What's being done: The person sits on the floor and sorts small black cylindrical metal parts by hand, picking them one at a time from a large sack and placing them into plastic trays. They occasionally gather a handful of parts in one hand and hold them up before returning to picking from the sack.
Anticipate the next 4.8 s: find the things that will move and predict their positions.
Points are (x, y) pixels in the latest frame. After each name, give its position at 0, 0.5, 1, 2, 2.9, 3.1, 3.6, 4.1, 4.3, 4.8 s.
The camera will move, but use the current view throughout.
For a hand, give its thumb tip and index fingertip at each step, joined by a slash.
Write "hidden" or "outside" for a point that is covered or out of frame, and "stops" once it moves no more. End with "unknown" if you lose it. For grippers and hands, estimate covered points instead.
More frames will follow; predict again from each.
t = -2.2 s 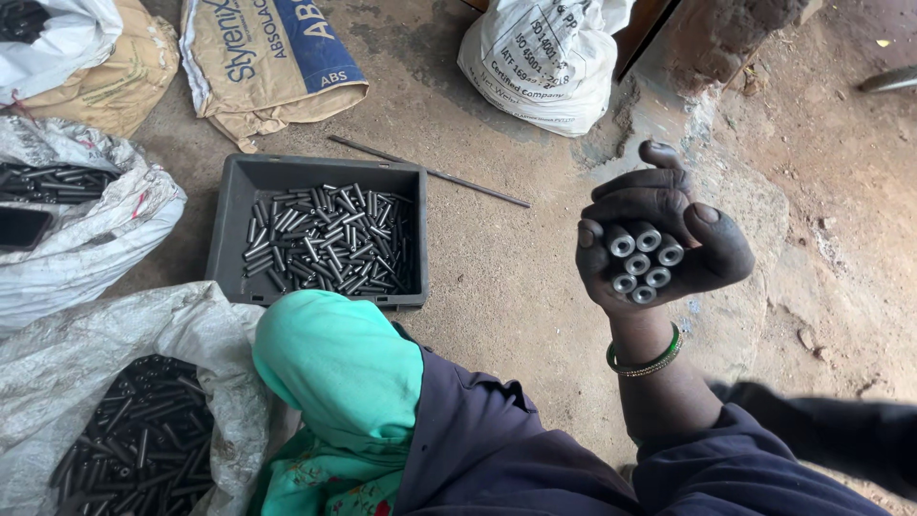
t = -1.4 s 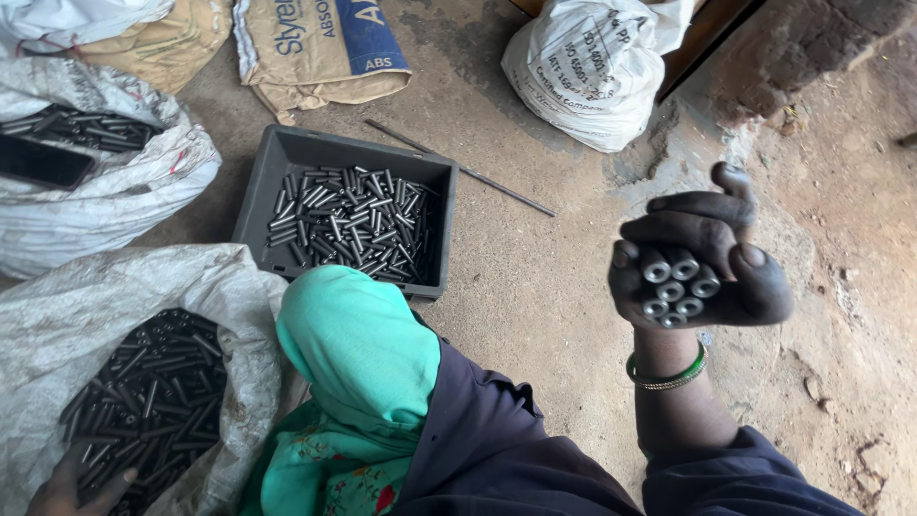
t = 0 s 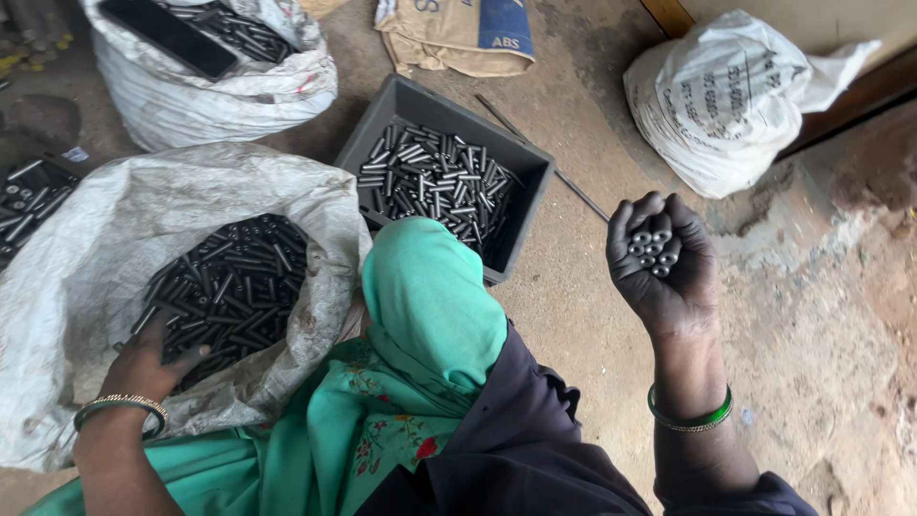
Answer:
handful of small metal tubes: (652, 251) (505, 174) hidden hidden hidden hidden hidden hidden hidden hidden
left hand: (204, 351)/(165, 311) (217, 348)/(173, 309) (237, 319)/(186, 290) (318, 276)/(249, 281) (350, 298)/(292, 284) (346, 313)/(303, 288) (348, 292)/(298, 282) (361, 275)/(301, 277) (362, 287)/(309, 283) (340, 290)/(310, 282)
right hand: (673, 199)/(680, 214) (554, 111)/(552, 115) (258, 100)/(258, 92) (357, 81)/(359, 93) (366, 76)/(364, 97) (367, 73)/(361, 97) (368, 79)/(360, 103) (364, 85)/(355, 108) (358, 83)/(353, 106) (351, 101)/(348, 116)

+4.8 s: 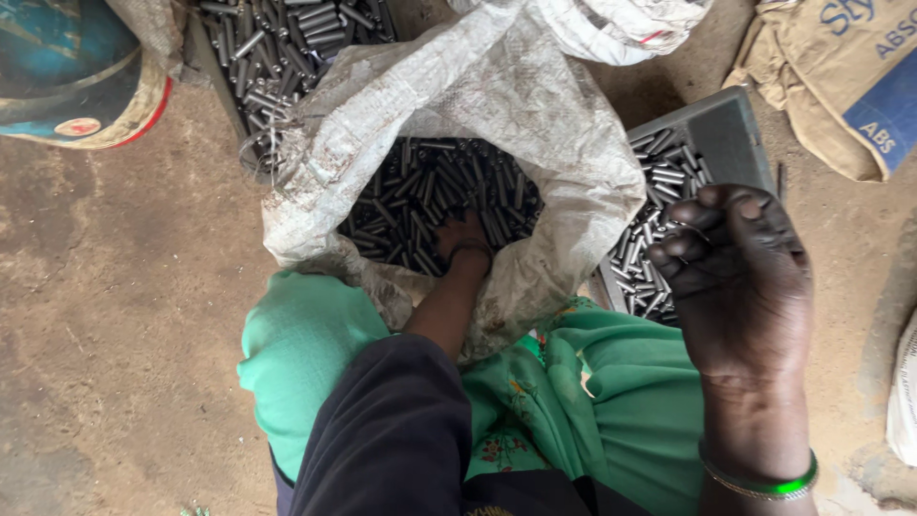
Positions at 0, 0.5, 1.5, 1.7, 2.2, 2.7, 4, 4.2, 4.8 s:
handful of small metal tubes: hidden hidden (456, 224) (466, 217) (451, 197) (481, 196) (490, 194) (483, 205) (470, 235)
left hand: (485, 244)/(467, 215) (487, 254)/(462, 217) (479, 218)/(470, 186) (487, 206)/(481, 169) (453, 165)/(440, 137) (492, 213)/(465, 148) (418, 131)/(417, 147) (462, 170)/(444, 169) (468, 175)/(452, 164)
right hand: (751, 206)/(727, 214) (729, 202)/(711, 195) (501, 173)/(471, 186) (494, 165)/(479, 161) (503, 151)/(462, 167) (499, 151)/(476, 165) (479, 181)/(468, 146) (502, 143)/(470, 149) (497, 156)/(438, 210)

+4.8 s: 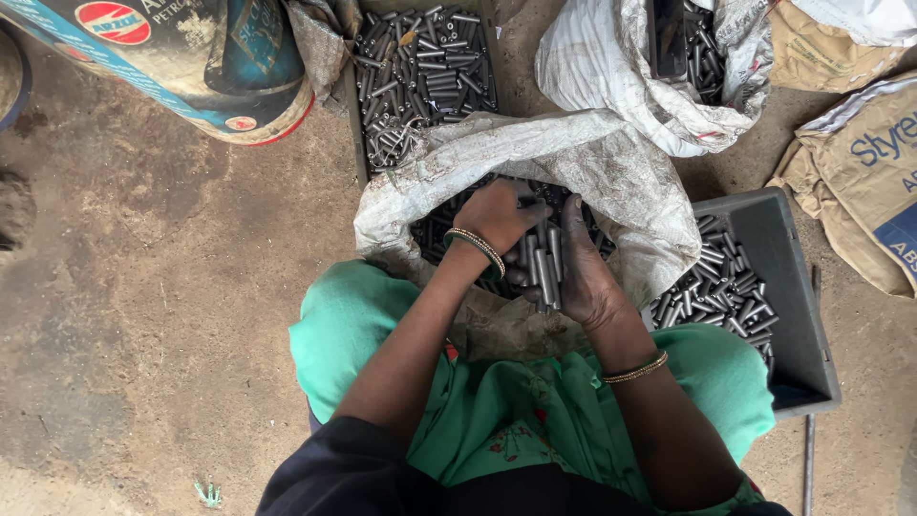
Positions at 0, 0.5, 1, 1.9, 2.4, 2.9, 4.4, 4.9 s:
handful of small metal tubes: (543, 261) (564, 258) (570, 234) (596, 228) (581, 236) (557, 263) (693, 375) outside
left hand: (551, 212)/(536, 205) (586, 233)/(554, 221) (590, 247)/(593, 187) (512, 175)/(558, 179) (495, 170)/(573, 149) (486, 184)/(560, 163) (535, 206)/(558, 195) unknown
right hand: (582, 199)/(523, 235) (592, 203)/(539, 215) (597, 202)/(552, 207) (578, 217)/(622, 176) (532, 238)/(644, 196) (516, 259)/(602, 234) (723, 362)/(740, 341) (871, 515)/(863, 513)

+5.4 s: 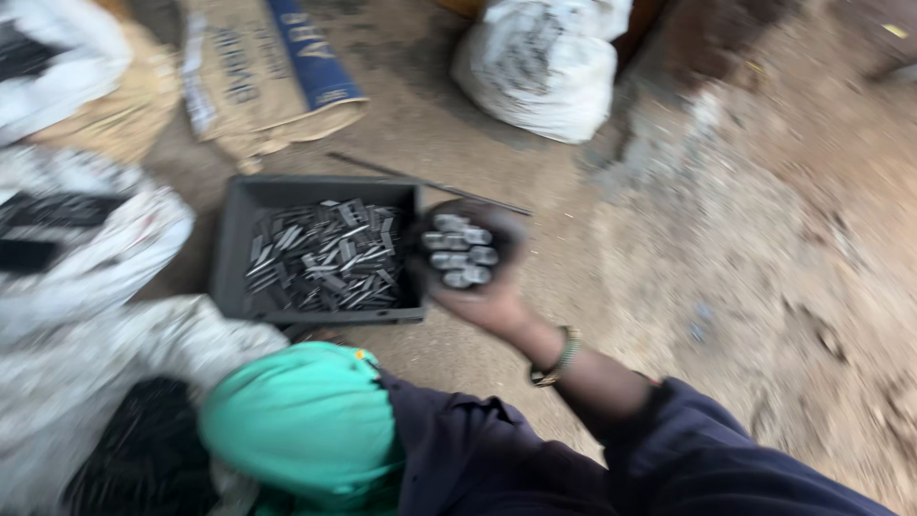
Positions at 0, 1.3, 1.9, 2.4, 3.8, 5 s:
handful of small metal tubes: (460, 251) (548, 254) (556, 247) (556, 227) (585, 197) (459, 237)
right hand: (419, 260)/(461, 217) (615, 252)/(506, 215) (634, 226)/(516, 187) (641, 181)/(507, 142) (597, 157)/(527, 139) (444, 195)/(437, 193)

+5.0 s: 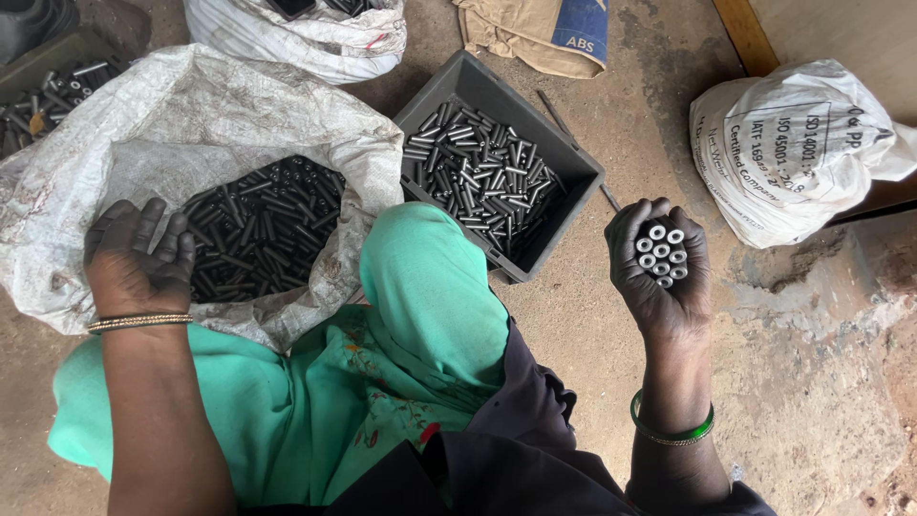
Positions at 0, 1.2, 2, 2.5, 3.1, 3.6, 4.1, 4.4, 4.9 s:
left hand: (135, 211)/(121, 204) (186, 182)/(176, 176) (242, 264)/(220, 256) (223, 231)/(206, 227) (245, 232)/(223, 230) (246, 223)/(218, 218) (280, 237)/(251, 227) (317, 241)/(295, 230) (303, 227)/(286, 218)
right hand: (684, 211)/(677, 205) (362, 22)/(358, 19) (338, 51)/(339, 43) (320, 57)/(326, 54) (307, 60)/(314, 56) (301, 67)/(309, 64) (291, 86)/(288, 69) (285, 109)/(277, 88) (285, 115)/(276, 96)

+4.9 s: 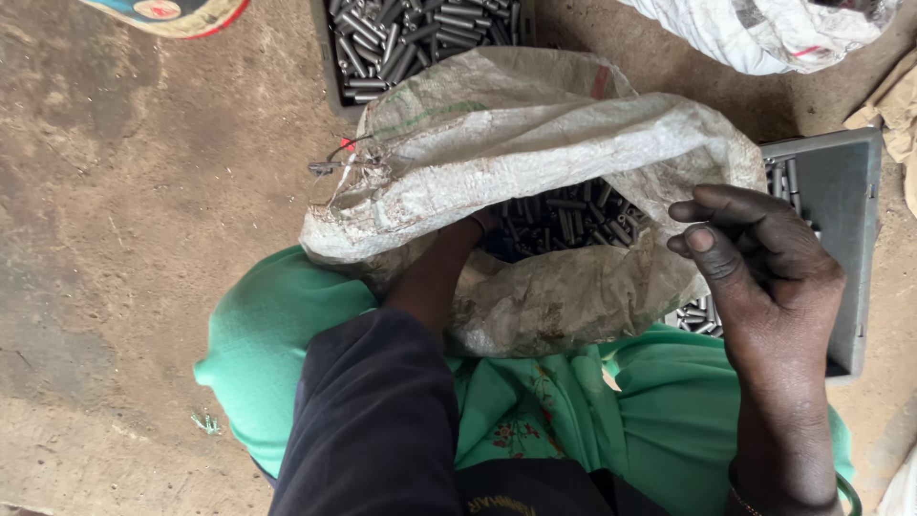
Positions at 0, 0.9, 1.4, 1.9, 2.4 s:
left hand: (521, 189)/(509, 159) (522, 196)/(514, 165) (516, 170)/(509, 137) (506, 151)/(501, 118) (510, 144)/(508, 109)
right hand: (692, 231)/(702, 196) (711, 259)/(726, 225) (720, 258)/(733, 230) (700, 273)/(714, 236) (662, 280)/(675, 236)

